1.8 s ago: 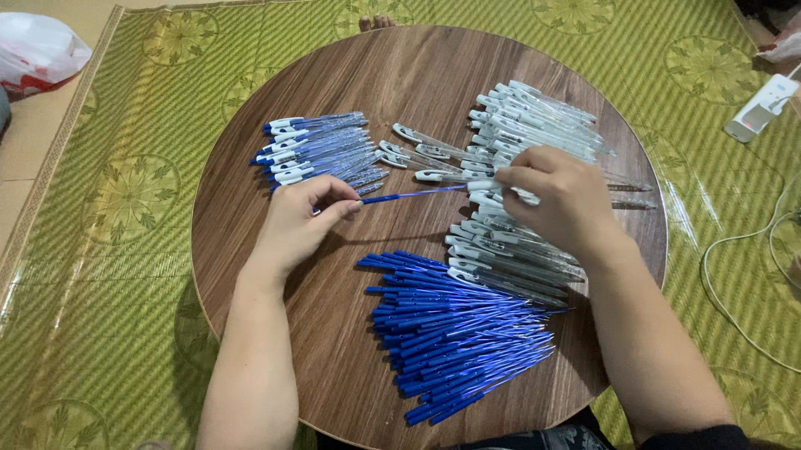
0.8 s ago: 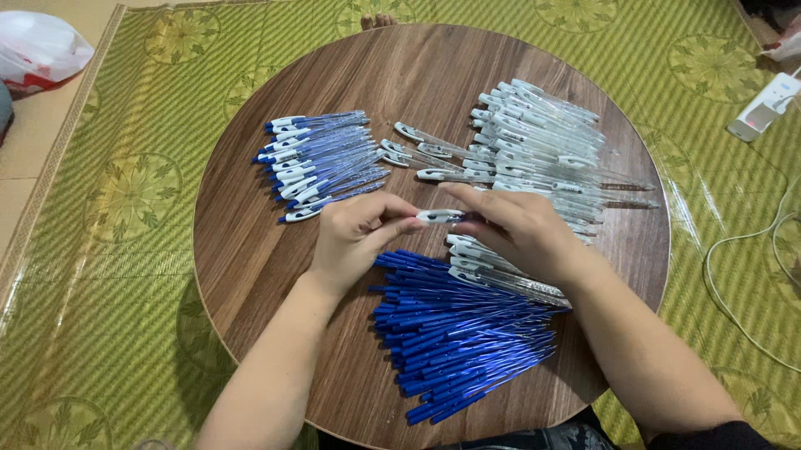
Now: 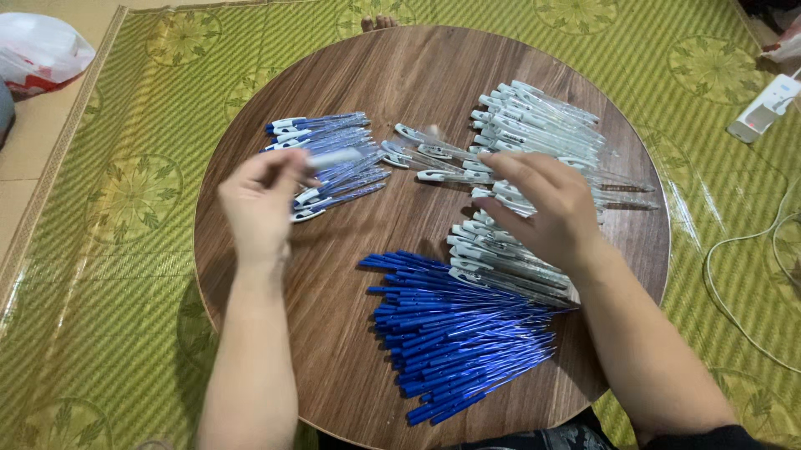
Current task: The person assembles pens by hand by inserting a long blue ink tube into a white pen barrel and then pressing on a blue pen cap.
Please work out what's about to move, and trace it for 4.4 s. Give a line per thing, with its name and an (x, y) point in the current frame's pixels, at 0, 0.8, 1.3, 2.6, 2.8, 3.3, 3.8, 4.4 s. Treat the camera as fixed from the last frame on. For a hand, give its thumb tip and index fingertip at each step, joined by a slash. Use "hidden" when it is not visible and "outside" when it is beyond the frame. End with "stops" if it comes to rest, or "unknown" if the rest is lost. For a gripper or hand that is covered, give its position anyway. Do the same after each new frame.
blue ink tube: hidden hidden (419, 268) (420, 203) (392, 160) (345, 84) (440, 124) (442, 134)
clear pen barrel with white clip: hidden hidden hidden (434, 76) (424, 100) (420, 80) (467, 144) (471, 168)
left hand: (304, 150)/(304, 150) (340, 192)/(339, 181) (389, 257)/(391, 252) (348, 208)/(339, 202) (320, 188)/(310, 181) (317, 163)/(319, 155) (394, 188)/(410, 188) (390, 189)/(406, 190)
right hand: (479, 194)/(478, 157) (529, 169)/(523, 155) (532, 178)/(526, 160) (438, 84)/(436, 77) (440, 114)/(440, 119) (409, 106)/(410, 109) (425, 165)/(427, 158) (442, 177)/(434, 151)

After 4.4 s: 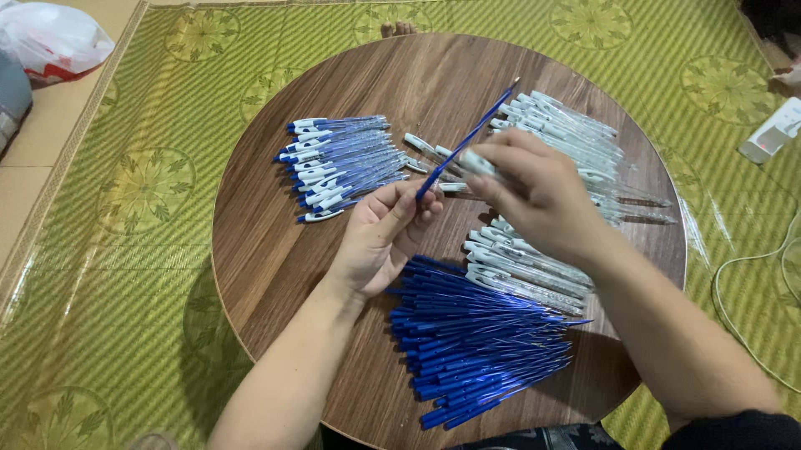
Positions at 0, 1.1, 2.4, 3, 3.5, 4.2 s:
blue ink tube: (466, 140) (515, 178) (486, 149) (486, 186) (476, 219) hidden
clear pen barrel with white clip: (494, 174) (557, 138) (592, 131) (588, 164) (476, 219) (336, 155)
left hand: (411, 191)/(426, 193) (437, 207)/(444, 208) (410, 184)/(419, 178) (427, 199)/(434, 189) (449, 214)/(440, 217) (285, 140)/(287, 153)
right hand: (465, 182)/(458, 155) (491, 173)/(462, 171) (565, 123)/(564, 94) (551, 190)/(529, 154) (467, 221)/(472, 211) (494, 159)/(490, 120)

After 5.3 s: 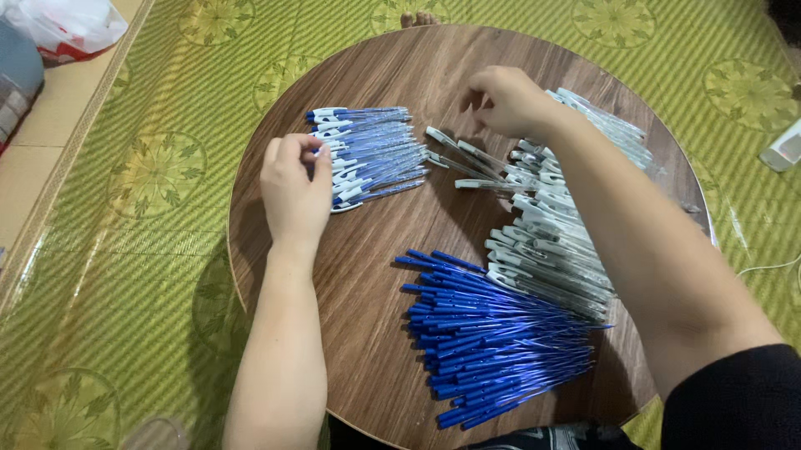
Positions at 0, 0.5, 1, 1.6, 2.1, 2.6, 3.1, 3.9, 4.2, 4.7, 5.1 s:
clear pen barrel with white clip: (491, 159) (485, 157) (475, 171) (464, 187) (424, 167) (413, 161) (413, 160) (460, 194) (463, 194) (454, 194) (452, 197)
blue ink tube: hidden hidden hidden hidden hidden (447, 263) (491, 205) (599, 95) (548, 128) (450, 199) (446, 201)
left hand: (323, 151)/(320, 149) (384, 167)/(381, 167) (454, 186)/(446, 175) (473, 197)/(465, 189) (438, 176)/(434, 174) (418, 164)/(416, 165) (423, 167)/(417, 168) (471, 205)/(463, 196) (475, 205)/(467, 200) (466, 195)/(455, 198) (468, 196)/(448, 201)
right hand: (494, 107)/(466, 118) (494, 178)/(495, 169) (489, 192)/(482, 183) (493, 160)/(501, 149) (482, 214)/(473, 206) (476, 258)/(459, 245) (487, 190)/(467, 162) (619, 79)/(731, 18) (547, 119)/(612, 71) (476, 172)/(474, 163) (474, 178)/(492, 179)

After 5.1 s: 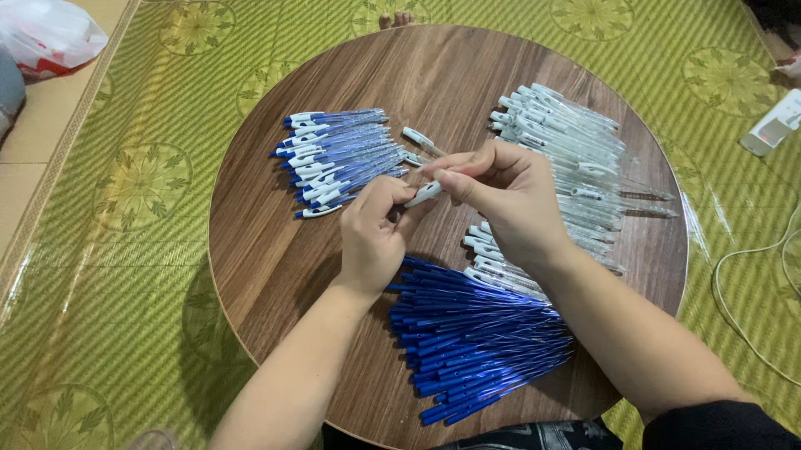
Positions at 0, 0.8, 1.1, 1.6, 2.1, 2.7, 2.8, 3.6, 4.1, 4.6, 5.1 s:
clear pen barrel with white clip: (419, 198) (351, 162) (352, 170) (401, 214) (401, 214) (401, 214) hidden hidden hidden hidden hidden
blue ink tube: (414, 201) (353, 164) (355, 170) (404, 214) hidden hidden hidden hidden hidden hidden hidden
clear pen barrel with white clip: hidden hidden hidden (530, 185) (540, 132) (446, 178) (393, 137) (378, 138) (395, 144) (437, 181) (442, 188)
blue ink tube: hidden hidden hidden hidden hidden hidden hidden (422, 238) (476, 188) (569, 99) (533, 114)
left hand: (435, 196)/(415, 201) (329, 144)/(291, 125) (323, 162)/(290, 151) (357, 169)/(349, 155) (376, 202)/(373, 197) (447, 211)/(448, 200) (401, 176)/(409, 164) (383, 161)/(390, 152) (397, 170)/(401, 163) (421, 207)/(425, 188) (429, 212)/(432, 195)
right hand: (436, 177)/(454, 178) (509, 131)/(520, 109) (520, 162)/(515, 146) (529, 193)/(536, 187) (533, 129)/(533, 113) (449, 186)/(444, 138) (444, 210)/(440, 189) (412, 241)/(398, 219) (472, 170)/(461, 112) (596, 80)/(652, 43) (553, 98)/(607, 48)

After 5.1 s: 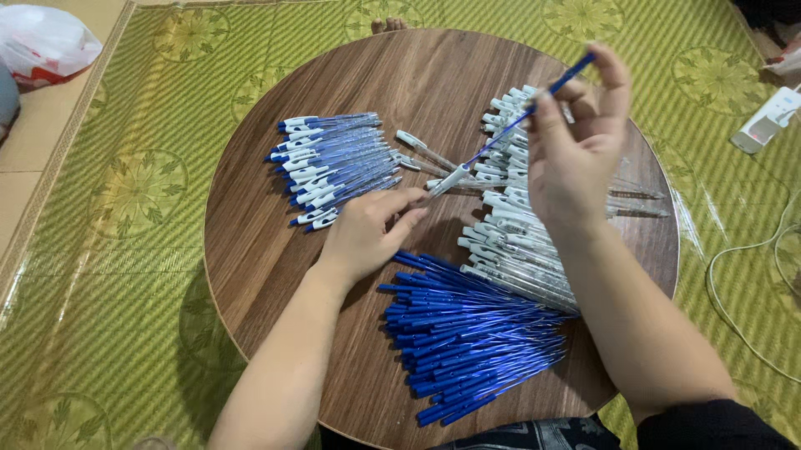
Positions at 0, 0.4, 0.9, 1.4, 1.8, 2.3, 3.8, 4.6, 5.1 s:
clear pen barrel with white clip: (436, 190) (434, 186) (417, 164) (308, 150) (326, 158) (351, 167) hidden hidden hidden
blue ink tube: (523, 115) (437, 184) (417, 164) (310, 151) (329, 158) hidden hidden hidden hidden
clear pen barrel with white clip: (476, 184) (476, 184) (476, 184) (476, 184) (476, 184) (465, 185) (357, 180) (417, 225) (410, 222)
blue ink tube: hidden hidden hidden hidden hidden hidden (465, 198) (515, 134) (409, 225)
left hand: (423, 213)/(426, 197) (428, 210)/(429, 196) (417, 189)/(416, 176) (317, 142)/(273, 125) (310, 152)/(289, 144) (331, 176)/(317, 165) (360, 159)/(368, 154) (433, 231)/(436, 222) (426, 215)/(419, 224)
right hand: (543, 99)/(594, 50) (460, 144)/(460, 140) (467, 139)/(467, 108) (477, 136)/(480, 120) (474, 142)/(478, 125) (477, 188)/(474, 181) (461, 178)/(449, 148) (552, 96)/(582, 59) (426, 183)/(423, 171)

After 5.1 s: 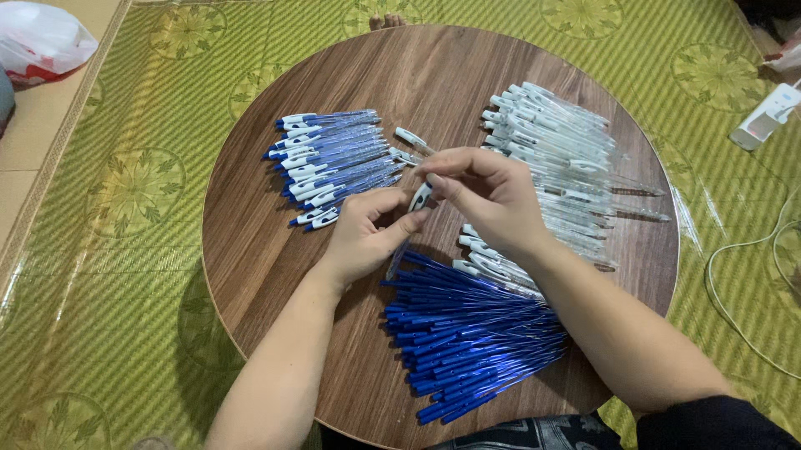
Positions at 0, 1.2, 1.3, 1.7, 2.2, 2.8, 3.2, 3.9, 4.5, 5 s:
clear pen barrel with white clip: (411, 219) (339, 165) (328, 163) (329, 201) (287, 251) (275, 249) (307, 150) hidden hidden hidden
blue ink tube: (409, 222) (341, 166) (331, 163) (331, 202) (289, 254) (276, 250) (310, 149) hidden hidden hidden
clear pen barrel with white clip: (433, 167) (433, 167) (433, 167) (433, 167) (433, 167) (434, 170) (434, 168) (437, 152) (318, 157) (342, 156)
blue ink tube: hidden hidden hidden hidden (438, 268) (438, 268) (438, 268) (438, 268) (431, 262) (432, 241)
left hand: (426, 212)/(420, 221) (333, 153)/(312, 139) (315, 148)/(294, 148) (318, 167)/(298, 164) (271, 181)/(284, 158) (258, 208)/(255, 201) (260, 156)/(257, 150) (312, 149)/(307, 146) (311, 153)/(329, 150) (341, 155)/(354, 152)
right hand: (427, 180)/(424, 167) (449, 164)/(454, 143) (453, 158)/(456, 139) (457, 158)/(458, 140) (462, 183)/(463, 178) (465, 186)/(467, 183) (467, 184)/(466, 177) (467, 172)/(463, 159) (426, 255)/(425, 238) (428, 245)/(426, 236)

